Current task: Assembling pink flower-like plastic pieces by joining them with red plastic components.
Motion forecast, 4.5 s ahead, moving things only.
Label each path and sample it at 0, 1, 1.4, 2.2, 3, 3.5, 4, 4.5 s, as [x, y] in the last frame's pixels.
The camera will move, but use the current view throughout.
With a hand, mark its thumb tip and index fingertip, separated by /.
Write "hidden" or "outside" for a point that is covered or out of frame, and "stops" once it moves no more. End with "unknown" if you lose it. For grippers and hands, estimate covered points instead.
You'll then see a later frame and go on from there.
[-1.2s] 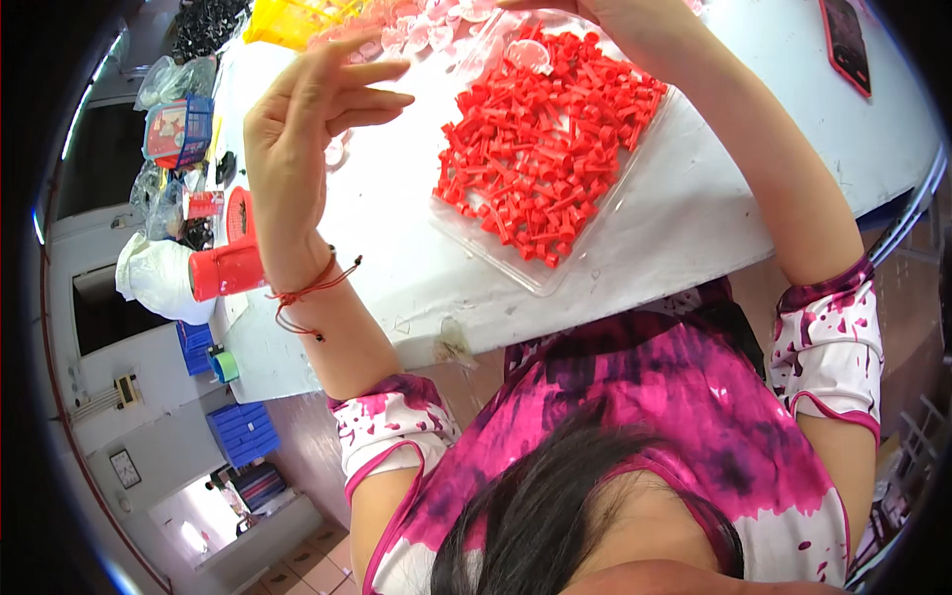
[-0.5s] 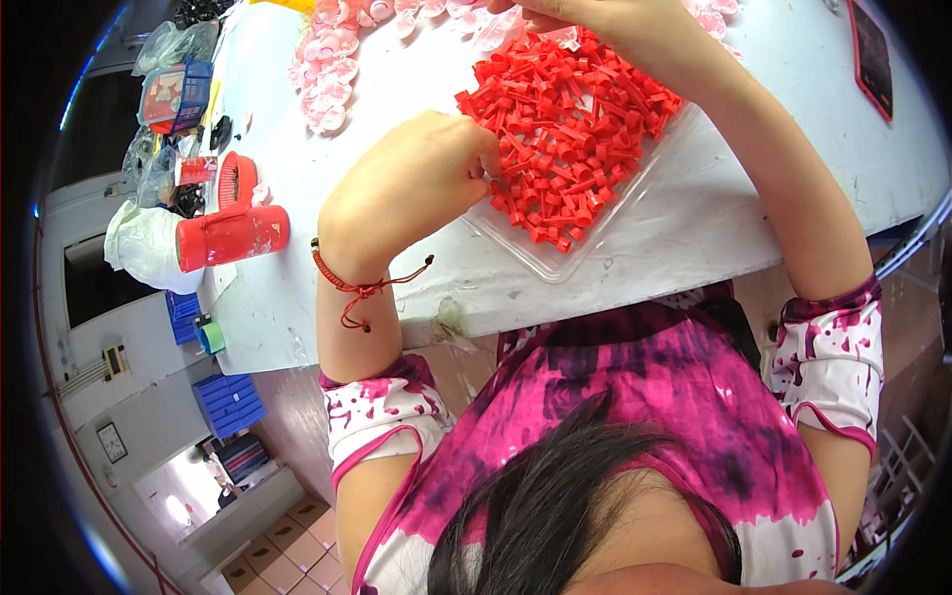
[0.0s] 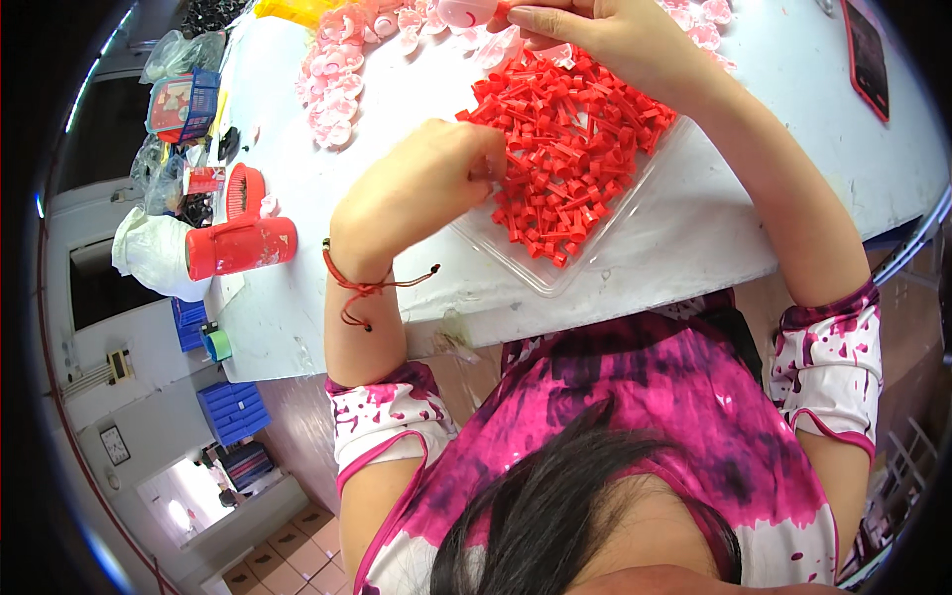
round pink plastic piece with smile mark: [467, 9] [462, 27] [456, 13] [456, 35] [464, 32] [469, 4] [453, 13] outside
small red plastic connector: [503, 9] [496, 40] [495, 33] [492, 50] [502, 43] [499, 28] [489, 31] hidden
left hand: [474, 177]/[485, 168] [430, 28]/outside [475, 48]/outside [405, 34]/outside [411, 34]/outside [440, 25]/outside [471, 43]/outside [350, 16]/outside
right hand: [520, 21]/[507, 29] [504, 45]/[488, 61] [507, 45]/[477, 53] [500, 54]/[486, 74] [518, 50]/[500, 54] [508, 36]/[490, 56] [500, 41]/[488, 60] outside

